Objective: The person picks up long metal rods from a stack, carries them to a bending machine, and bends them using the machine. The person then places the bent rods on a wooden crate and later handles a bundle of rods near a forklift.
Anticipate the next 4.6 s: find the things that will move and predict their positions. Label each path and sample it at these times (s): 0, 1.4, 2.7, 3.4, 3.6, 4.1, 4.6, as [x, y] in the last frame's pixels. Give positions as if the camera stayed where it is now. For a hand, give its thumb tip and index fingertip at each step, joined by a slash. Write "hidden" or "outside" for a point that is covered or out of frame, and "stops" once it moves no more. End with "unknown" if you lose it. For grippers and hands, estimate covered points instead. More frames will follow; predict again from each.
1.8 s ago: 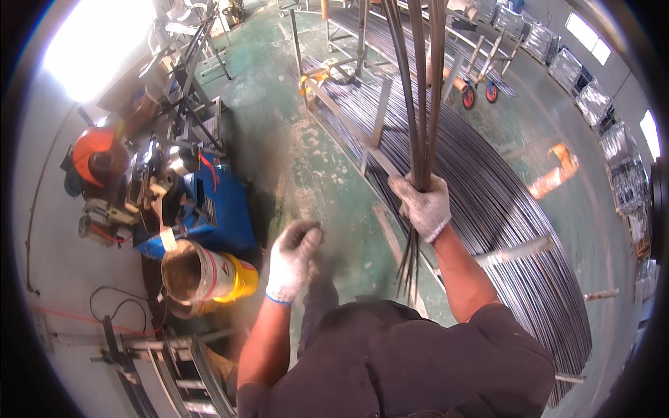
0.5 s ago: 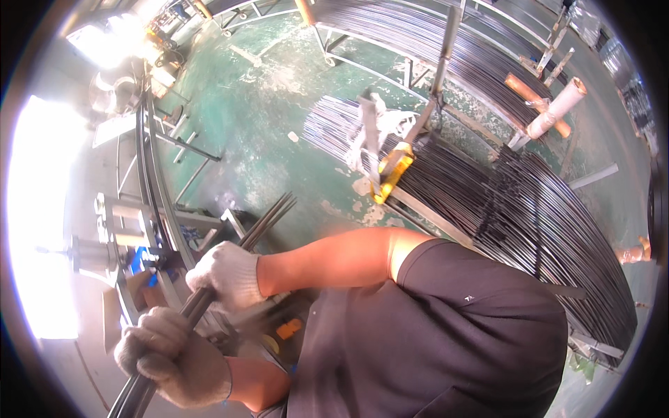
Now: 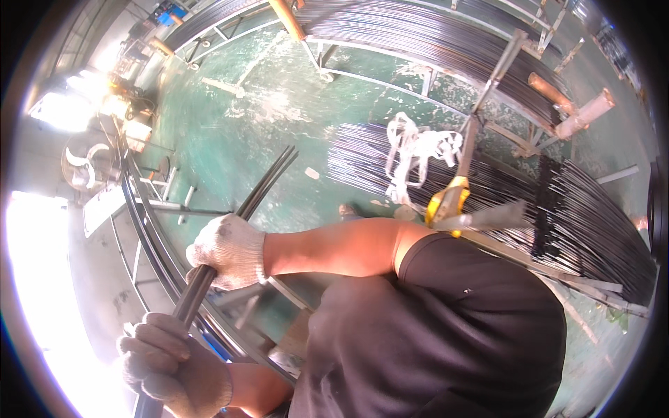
bundle of long metal rods: [201, 282] [155, 76] [138, 60] [128, 66] [127, 65] [130, 58] [136, 47]
left hand: [149, 373]/[161, 373] [133, 68]/[136, 72] [131, 51]/[130, 54] [121, 60]/[120, 63] [119, 61]/[119, 64] [121, 56]/[121, 58] [127, 48]/[127, 48]
right hand: [196, 274]/[214, 263] [174, 81]/[180, 80] [147, 65]/[150, 64] [135, 71]/[135, 70] [131, 70]/[133, 69] [131, 64]/[133, 63] [139, 51]/[140, 51]

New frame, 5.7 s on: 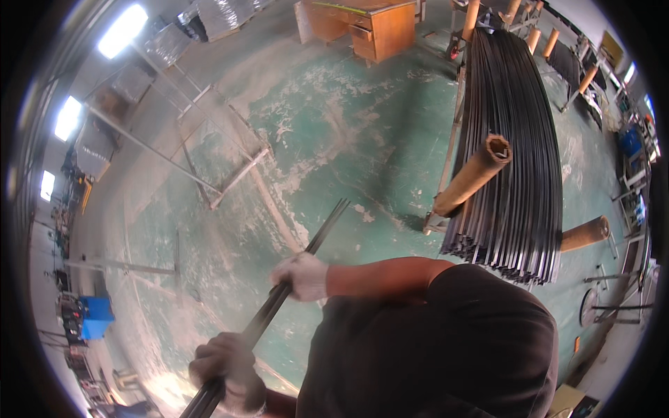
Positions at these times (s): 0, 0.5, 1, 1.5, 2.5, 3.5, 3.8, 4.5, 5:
bundle of long metal rods: [270, 308] [220, 118] [231, 52] [267, 37] [307, 25] [324, 44] [325, 53] [324, 48] [331, 27]
left hand: [238, 366]/[232, 363] [197, 121]/[195, 117] [248, 42]/[249, 39] [264, 39]/[265, 42] [283, 34]/[283, 36] [295, 47]/[295, 49] [295, 50]/[294, 52] [296, 49]/[296, 51] [299, 28]/[300, 32]
right hand: [281, 283]/[282, 278] [273, 152]/[273, 147] [286, 87]/[289, 85] [300, 55]/[305, 55] [315, 35]/[322, 38] [328, 54]/[332, 58] [333, 63]/[337, 65] [333, 58]/[334, 60] [312, 35]/[313, 36]

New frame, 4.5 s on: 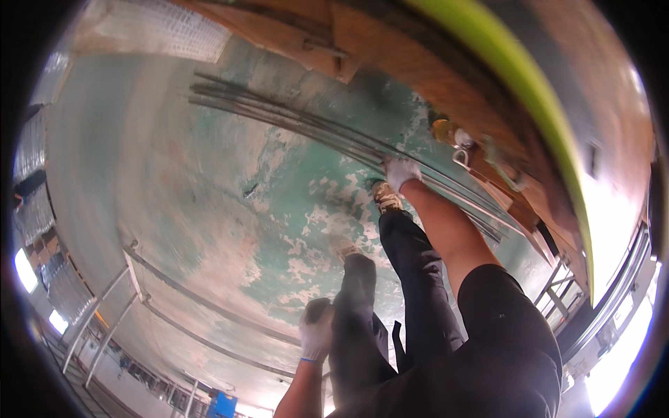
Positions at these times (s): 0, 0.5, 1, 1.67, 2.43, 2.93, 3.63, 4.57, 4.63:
bundle of long metal rods: [350, 144] [468, 253] [468, 253] hidden hidden hidden hidden hidden hidden
single long metal rod: hidden [391, 293] [464, 389] [484, 405] outside [485, 415] [477, 416] stops
left hand: [330, 308]/[327, 303] [347, 359]/[350, 346] outside outside outside outside [518, 413]/[516, 413] [513, 411]/[511, 410] [513, 410]/[511, 409]
right hand: [389, 171]/[388, 167] [415, 349]/[414, 339] outside outside outside outside outside stops

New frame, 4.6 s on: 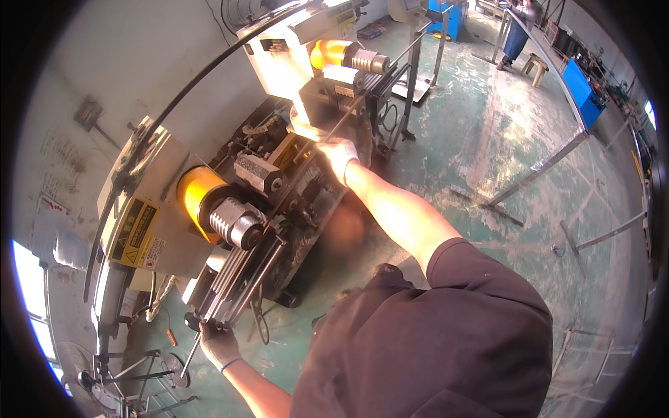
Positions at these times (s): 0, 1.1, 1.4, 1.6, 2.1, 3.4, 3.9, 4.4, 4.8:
single long metal rod: [293, 185] [304, 177] [331, 149] stops
left hand: [200, 323]/[207, 320] [310, 320]/[309, 320] [297, 280]/[299, 281] [361, 230]/[361, 231] [450, 104]/[449, 105] [423, 18]/[417, 17] stops
right hand: [316, 145]/[317, 145] [317, 143]/[323, 142] [341, 165]/[344, 171] [392, 158]/[389, 163] [485, 114]/[483, 118] [456, 23]/[454, 20] [429, 18]/[424, 14] [427, 14]/[421, 12] outside

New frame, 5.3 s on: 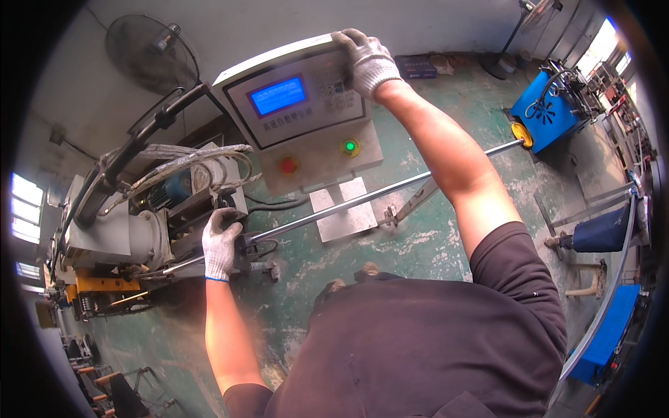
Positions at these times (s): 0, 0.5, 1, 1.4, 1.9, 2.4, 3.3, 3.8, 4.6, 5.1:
left hand: [239, 226]/[236, 213] [235, 225]/[232, 214] [261, 281]/[254, 268] [242, 368]/[241, 365] [237, 374]/[238, 371] [201, 373]/[203, 372] [199, 358]/[201, 357] [210, 356]/[212, 355] [210, 349]/[213, 346] [203, 353]/[206, 353]
right hand: [350, 76]/[337, 36] [316, 207]/[320, 193] [322, 212]/[328, 199] [329, 228]/[335, 210] [263, 295]/[267, 292] [198, 325]/[204, 315] [277, 360]/[284, 356] [290, 363]/[298, 359] [288, 360]/[297, 357] [285, 364]/[292, 362]

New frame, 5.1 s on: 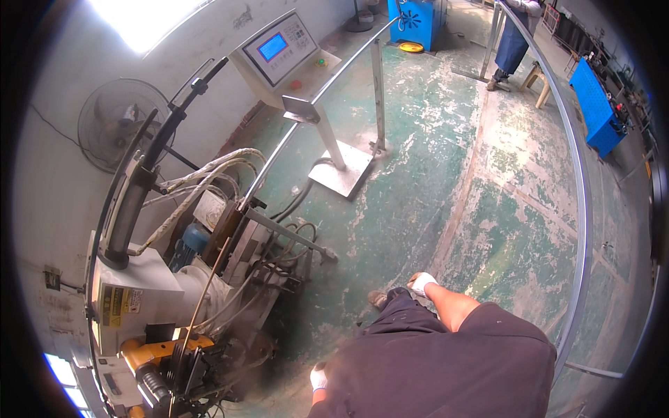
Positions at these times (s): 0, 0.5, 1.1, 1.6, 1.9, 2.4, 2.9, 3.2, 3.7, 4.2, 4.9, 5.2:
left hand: [327, 363]/[330, 363] [335, 364]/[333, 365] [338, 364]/[336, 363] [335, 364]/[334, 364] [334, 364]/[334, 363] [333, 364]/[333, 362] [333, 364]/[334, 363] [335, 367]/[337, 364] [342, 375]/[344, 377] [350, 416]/[351, 413] outside outside
right hand: [408, 286]/[410, 283] [407, 284]/[409, 280] [403, 281]/[406, 275] [401, 280]/[404, 275] [401, 281]/[404, 276] [400, 280]/[403, 275] [399, 280]/[402, 275] [400, 282]/[402, 277] [396, 287]/[397, 281] [351, 323]/[352, 318] [296, 363]/[300, 357] [263, 382]/[265, 375]

